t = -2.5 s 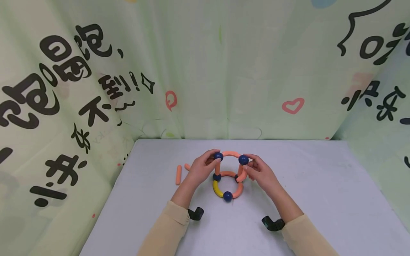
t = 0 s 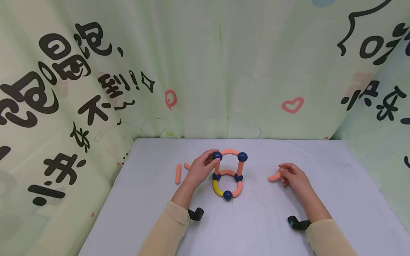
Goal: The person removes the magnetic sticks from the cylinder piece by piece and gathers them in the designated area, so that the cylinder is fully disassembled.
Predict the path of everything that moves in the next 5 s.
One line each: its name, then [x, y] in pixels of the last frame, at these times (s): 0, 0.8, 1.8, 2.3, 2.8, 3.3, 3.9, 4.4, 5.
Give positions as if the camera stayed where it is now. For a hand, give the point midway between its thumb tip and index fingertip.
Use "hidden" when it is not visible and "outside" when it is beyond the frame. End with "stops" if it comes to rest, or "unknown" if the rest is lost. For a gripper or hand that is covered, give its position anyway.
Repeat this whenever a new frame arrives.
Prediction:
right hand: [283, 165] [284, 168] [278, 159] [249, 151] [238, 150] [236, 151] [238, 150] [239, 151] [241, 152]

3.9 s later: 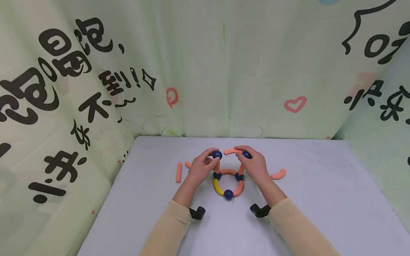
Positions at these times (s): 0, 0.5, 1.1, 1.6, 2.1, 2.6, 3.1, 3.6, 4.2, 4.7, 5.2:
dark blue magnetic ball: [217, 155] [216, 155] [217, 155] [218, 155] [218, 155] [216, 154] [199, 151] [176, 160] [175, 166] stops
left hand: [225, 153] [225, 153] [224, 153] [226, 154] [226, 154] [225, 151] [207, 149] [184, 157] [182, 164] stops

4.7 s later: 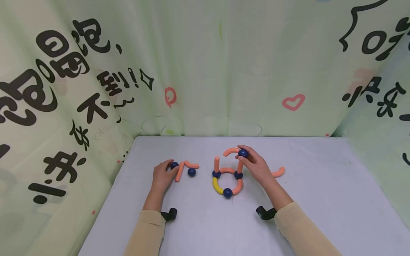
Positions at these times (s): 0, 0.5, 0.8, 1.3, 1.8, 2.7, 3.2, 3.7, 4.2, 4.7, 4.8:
straight pink magnetic stick: [217, 164] [217, 164] [217, 164] [217, 164] [217, 164] [216, 165] [216, 165] [216, 165] [214, 163] [206, 166] [205, 167]
left hand: [182, 163] [181, 162] [182, 160] [198, 156] [217, 161] [224, 164] [224, 166] [224, 165] [222, 164] [214, 168] [212, 167]

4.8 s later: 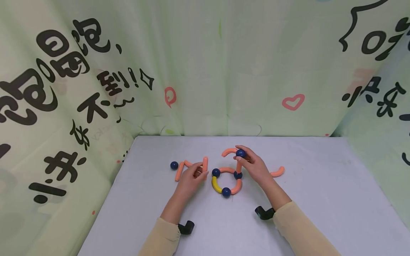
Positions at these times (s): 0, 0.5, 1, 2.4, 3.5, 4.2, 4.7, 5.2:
straight pink magnetic stick: [205, 166] [199, 176] [197, 179] stops
left hand: [212, 167] [207, 173] [206, 176] [207, 176] [229, 151] [233, 154] [231, 154] [227, 154]

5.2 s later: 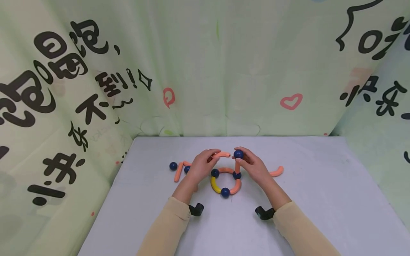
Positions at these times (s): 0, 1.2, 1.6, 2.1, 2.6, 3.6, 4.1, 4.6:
curved pink magnetic stick: [222, 154] [187, 177] [185, 179] stops
left hand: [226, 154] [193, 176] [190, 179] [189, 177] [190, 177] [225, 166] [226, 170] [226, 170]

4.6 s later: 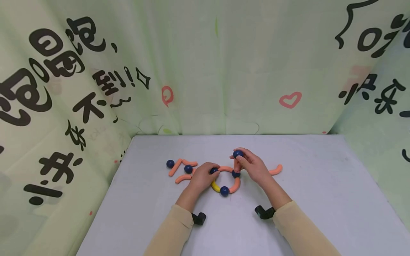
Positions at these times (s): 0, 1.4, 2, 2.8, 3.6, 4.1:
dark blue magnetic ball: [238, 154] [263, 156] [267, 160] [267, 163] stops
right hand: [240, 152] [265, 154] [269, 159] [270, 158] [248, 157] [242, 161]

